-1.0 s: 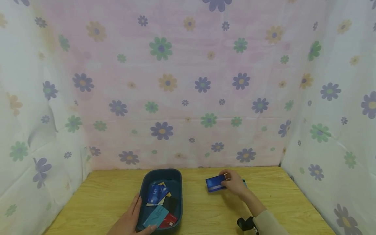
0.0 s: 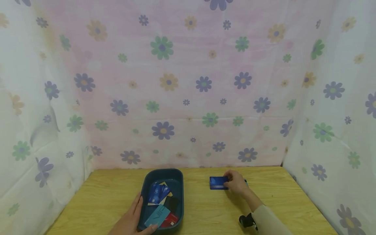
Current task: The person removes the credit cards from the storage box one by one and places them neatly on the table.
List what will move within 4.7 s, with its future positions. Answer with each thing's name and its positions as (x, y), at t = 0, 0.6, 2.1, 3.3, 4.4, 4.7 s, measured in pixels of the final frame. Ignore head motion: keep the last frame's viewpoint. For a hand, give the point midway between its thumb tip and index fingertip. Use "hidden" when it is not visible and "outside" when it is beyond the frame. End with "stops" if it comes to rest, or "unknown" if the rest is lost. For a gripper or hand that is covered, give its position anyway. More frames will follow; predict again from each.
right hand: (220, 180) (219, 180) (220, 183) (222, 179) (207, 185) (199, 188)

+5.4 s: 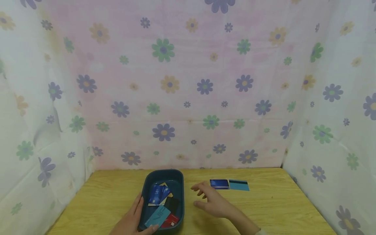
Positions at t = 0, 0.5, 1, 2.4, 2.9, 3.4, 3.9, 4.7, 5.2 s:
right hand: (187, 195) (176, 202) (167, 207) (155, 216) (156, 214) (153, 213) (152, 209) stops

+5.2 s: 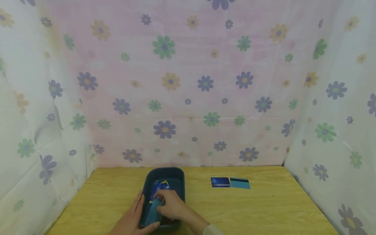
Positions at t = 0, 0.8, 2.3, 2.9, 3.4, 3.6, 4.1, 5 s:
light blue VIP card: (154, 212) (154, 210) (168, 200) (174, 197) (179, 195) (180, 195) (185, 191) (200, 183)
right hand: (151, 205) (155, 200) (171, 191) (177, 189) (181, 187) (183, 187) (189, 184) (202, 177)

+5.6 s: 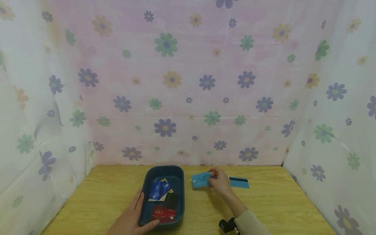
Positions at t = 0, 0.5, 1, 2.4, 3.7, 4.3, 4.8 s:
right hand: (204, 176) (203, 179) (201, 179) (199, 182) (209, 182) (201, 188) (188, 194)

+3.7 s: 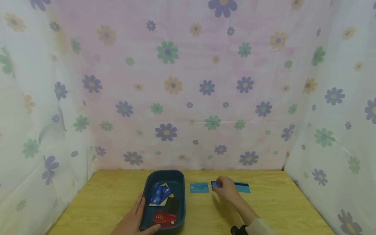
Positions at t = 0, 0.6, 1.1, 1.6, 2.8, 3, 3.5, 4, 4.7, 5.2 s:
right hand: (210, 186) (202, 191) (189, 197) (170, 203) (154, 215) (153, 216) (153, 218) (153, 218) (159, 209) (164, 210)

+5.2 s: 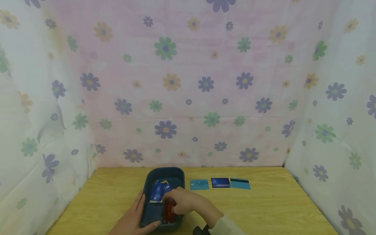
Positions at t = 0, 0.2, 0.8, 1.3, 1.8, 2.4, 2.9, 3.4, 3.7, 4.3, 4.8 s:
red VIP card: (169, 211) (169, 212) (167, 211) (168, 206) (172, 204) (177, 203) (180, 201) (186, 198) (191, 198) (200, 198) (201, 198)
right hand: (164, 207) (164, 207) (162, 210) (164, 201) (169, 197) (174, 196) (178, 194) (185, 191) (190, 191) (199, 192) (201, 193)

